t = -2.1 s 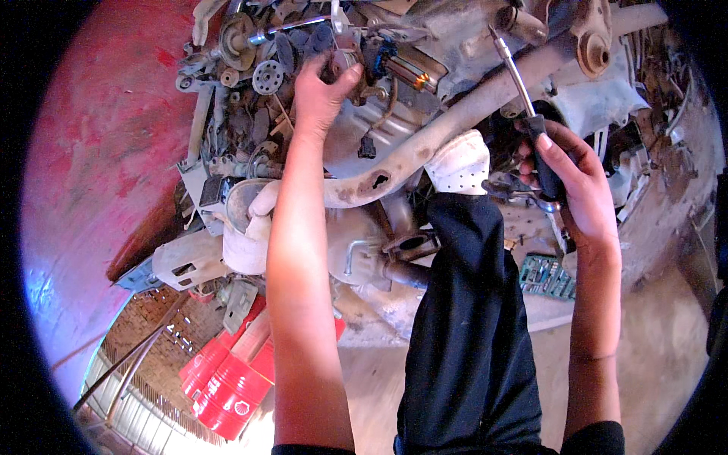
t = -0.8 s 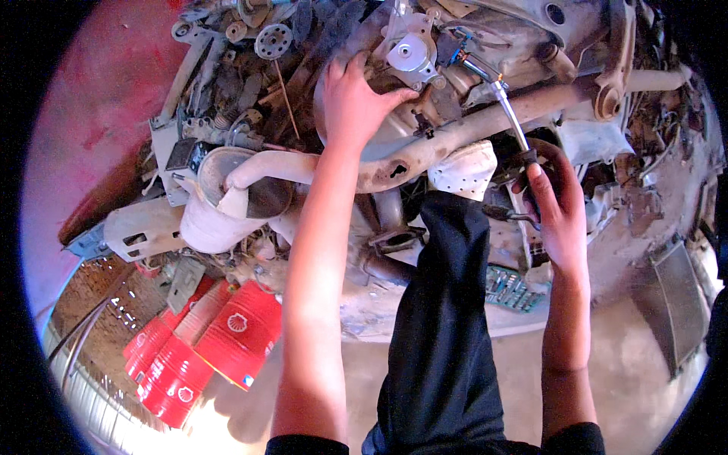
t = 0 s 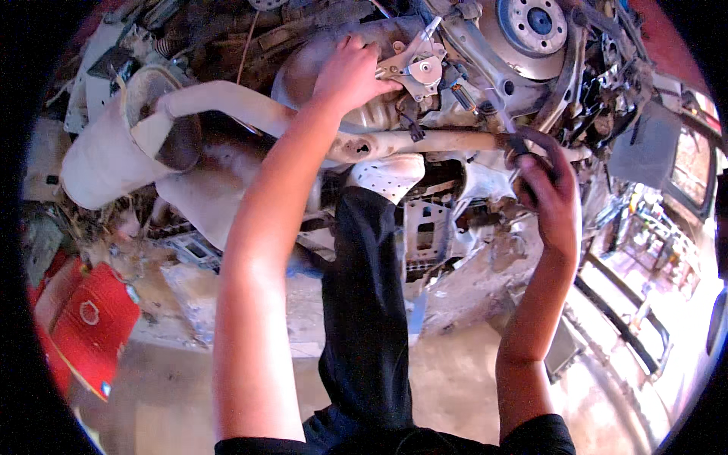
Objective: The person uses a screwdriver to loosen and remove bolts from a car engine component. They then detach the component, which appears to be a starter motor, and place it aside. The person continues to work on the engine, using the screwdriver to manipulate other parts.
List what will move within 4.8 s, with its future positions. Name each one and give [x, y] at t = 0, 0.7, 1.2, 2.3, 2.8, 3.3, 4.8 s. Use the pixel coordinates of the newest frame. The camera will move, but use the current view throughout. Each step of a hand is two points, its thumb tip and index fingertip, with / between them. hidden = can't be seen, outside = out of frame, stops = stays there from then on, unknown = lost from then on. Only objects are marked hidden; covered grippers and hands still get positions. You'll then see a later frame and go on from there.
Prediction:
black-handled screwdriver: [515, 139] [459, 109] [452, 94] [454, 100] [454, 110] [449, 102] [434, 96]
left hand: [393, 85]/[372, 54] [389, 86]/[377, 58] [392, 81]/[382, 54] [401, 80]/[390, 50] stops
right hand: [530, 163]/[530, 139] [484, 122]/[479, 108] [456, 105]/[467, 103] [453, 107]/[464, 109] [452, 126]/[455, 120] [445, 113]/[454, 114] [445, 108]/[447, 106]

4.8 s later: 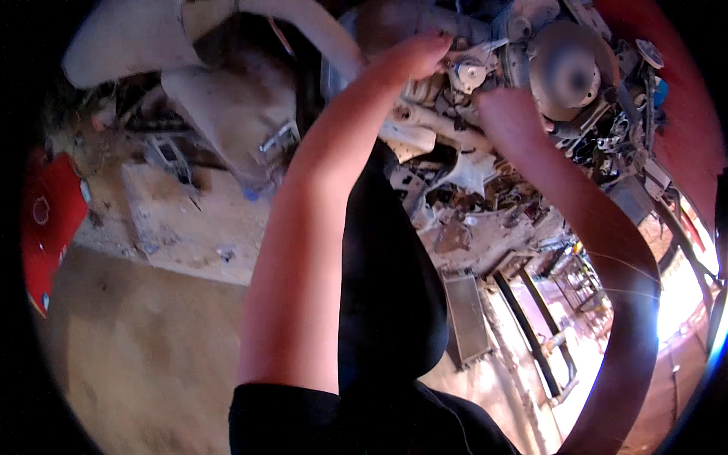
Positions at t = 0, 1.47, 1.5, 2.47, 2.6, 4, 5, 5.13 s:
black-handled screwdriver: [478, 100] [394, 220] [394, 221] [448, 159] [455, 148] [452, 119] [469, 122] [493, 121]
geared motor assembly with copper armature: [469, 76] [483, 61] [478, 55] [406, 26] [412, 33] [423, 38] [433, 46] [441, 51]
black and blue plastic brush holder: hidden [506, 50] [496, 43] [418, 1] [423, 8] [435, 12] [446, 24] [454, 29]
small chrome socket: hidden [408, 194] [408, 195] [463, 120] [467, 112] [465, 87] [481, 88] [508, 87]
left hand: [437, 69]/[445, 39] [499, 59]/[506, 43] [496, 45]/[497, 32] outside [432, 1]/outside [435, 20]/[424, 13] [439, 22]/[430, 15] [443, 30]/[437, 22]
right hand: [483, 113]/[483, 112] [392, 233]/[395, 227] [393, 234]/[395, 228] [445, 186]/[459, 173] [450, 174]/[462, 162] [450, 139]/[456, 134] [466, 141]/[474, 137] [485, 136]/[496, 135]

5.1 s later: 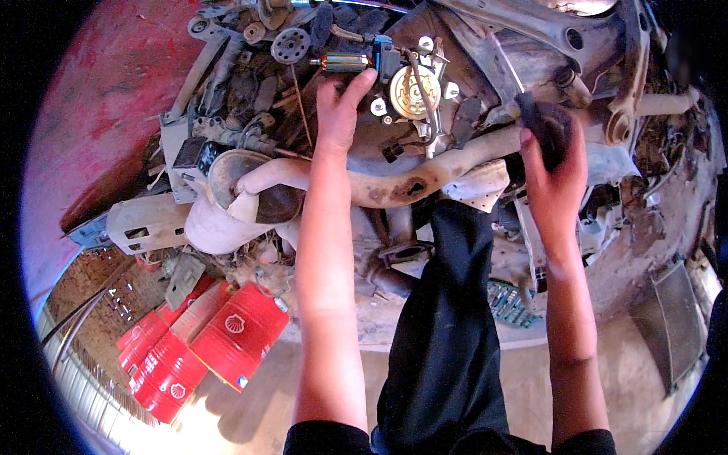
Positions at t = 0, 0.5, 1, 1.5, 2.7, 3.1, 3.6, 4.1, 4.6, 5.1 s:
black-handled screwdriver: [526, 99] [445, 66] [468, 47] [484, 44] [464, 46] stops
geared motor assembly with copper armature: [403, 84] [410, 81] [425, 81] [449, 78] [468, 68] [460, 77] [458, 95] [453, 96] [449, 99] [445, 101]
black and blue plastic brush holder: [383, 56] [394, 56] [407, 53] [445, 59] [471, 55] [499, 79] [490, 91] [481, 93] [476, 102] [473, 109]
small chrome socket: [494, 41] [424, 23] hidden hidden outside stops
left hand: [370, 74]/[369, 67] [404, 108]/[390, 74] [429, 127]/[406, 68] [448, 125]/[431, 73] [480, 116]/[439, 65] [459, 95]/[426, 49] [463, 65]/[416, 57] [456, 30]/[414, 43] [438, 48]/[412, 37] [443, 48]/[412, 41]
right hand: [526, 133]/[543, 114] [438, 110]/[475, 69] [442, 91]/[481, 56] [465, 93]/[487, 58] [463, 37]/[484, 20] [511, 95]/[513, 91] [487, 109]/[503, 111] [484, 110]/[497, 113] [476, 115]/[494, 118] [473, 122]/[492, 125]

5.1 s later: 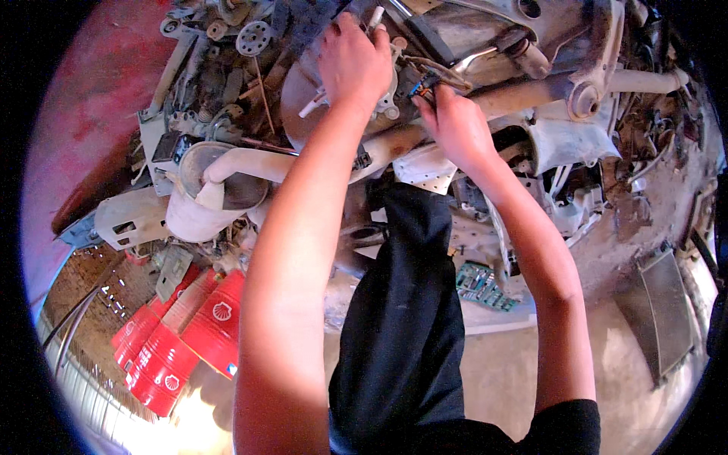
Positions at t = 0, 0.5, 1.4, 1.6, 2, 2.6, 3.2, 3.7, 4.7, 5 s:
black-handled screwdriver: [414, 22] [414, 22] [414, 22] [414, 22] [414, 22] [414, 22] [414, 22] [414, 22] outside [460, 42]
black and blue plastic brush holder: [421, 88] [423, 86] [410, 85] [413, 81] [410, 86] [418, 87] [422, 89] [499, 74] hidden hidden
small chrome socket: outside outside outside outside outside outside outside outside outside [356, 6]
left hand: [384, 29]/[354, 25] [383, 28]/[362, 30] [372, 24]/[352, 22] [372, 23]/[352, 21] [374, 25]/[356, 21] [377, 24]/[362, 25] [377, 24]/[360, 31] [362, 22]/[357, 35] [367, 38]/[366, 48] [373, 36]/[372, 47]
right hand: [421, 101]/[444, 103] [424, 105]/[448, 101] [413, 95]/[431, 115] [409, 99]/[432, 113] [411, 99]/[430, 115] [416, 101]/[436, 112] [417, 101]/[438, 111] [486, 77]/[499, 80] outside [495, 68]/[495, 37]

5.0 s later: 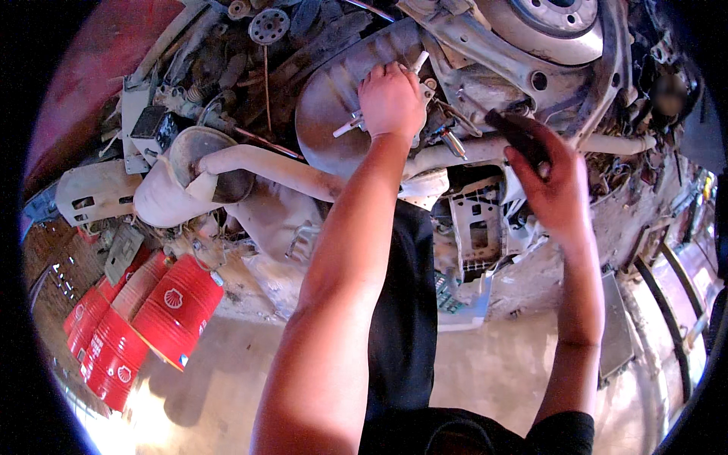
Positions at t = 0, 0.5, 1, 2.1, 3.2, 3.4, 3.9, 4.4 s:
black-handled screwdriver: [494, 118] [474, 123] [454, 109] [474, 133] [445, 109] [442, 111] [516, 336] [471, 366]
geared motor assembly with copper armature: [419, 111] [419, 113] [419, 112] [424, 117] [421, 115] [423, 114] [413, 97] [414, 129]
small chrome socket: [463, 96] [428, 98] [411, 93] [412, 95] [383, 86] [420, 160] [477, 313] [495, 381]
left hand: [406, 70]/[399, 77] [407, 70]/[400, 77] [412, 71]/[404, 76] [423, 79]/[414, 83] [423, 80]/[413, 83] [419, 74]/[409, 80] [412, 88]/[402, 81] [515, 379]/[509, 372]
right hand: [514, 150]/[520, 123] [495, 151]/[495, 127] [453, 131]/[466, 128] [510, 162]/[472, 128] [439, 129]/[460, 124] [420, 135]/[447, 132] [505, 349]/[501, 345] [465, 375]/[462, 371]

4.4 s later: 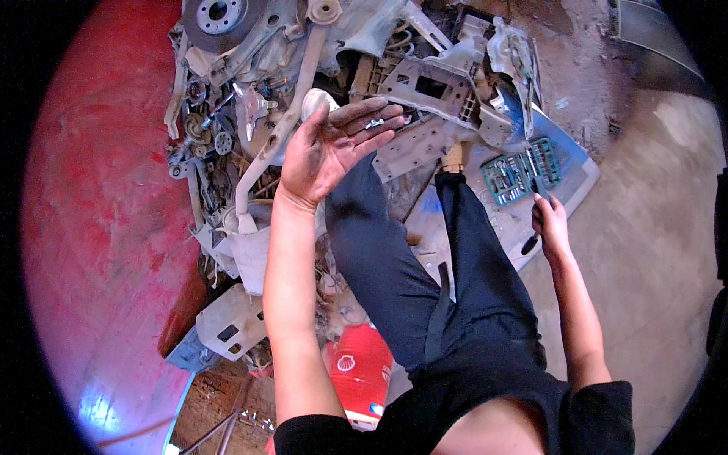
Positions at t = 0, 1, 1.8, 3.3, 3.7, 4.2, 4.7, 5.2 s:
black-handled screwdriver: [538, 182] [449, 274] [515, 225] [539, 217] stops
left hand: [325, 98]/[380, 102] [401, 179]/[412, 192] [510, 188]/[505, 186] [525, 184]/[529, 175] [521, 185]/[527, 174] [517, 173]/[524, 158] stops
right hand: [537, 195]/[535, 196] [453, 293]/[450, 289] [510, 230]/[507, 233] [534, 223]/[532, 224] stops

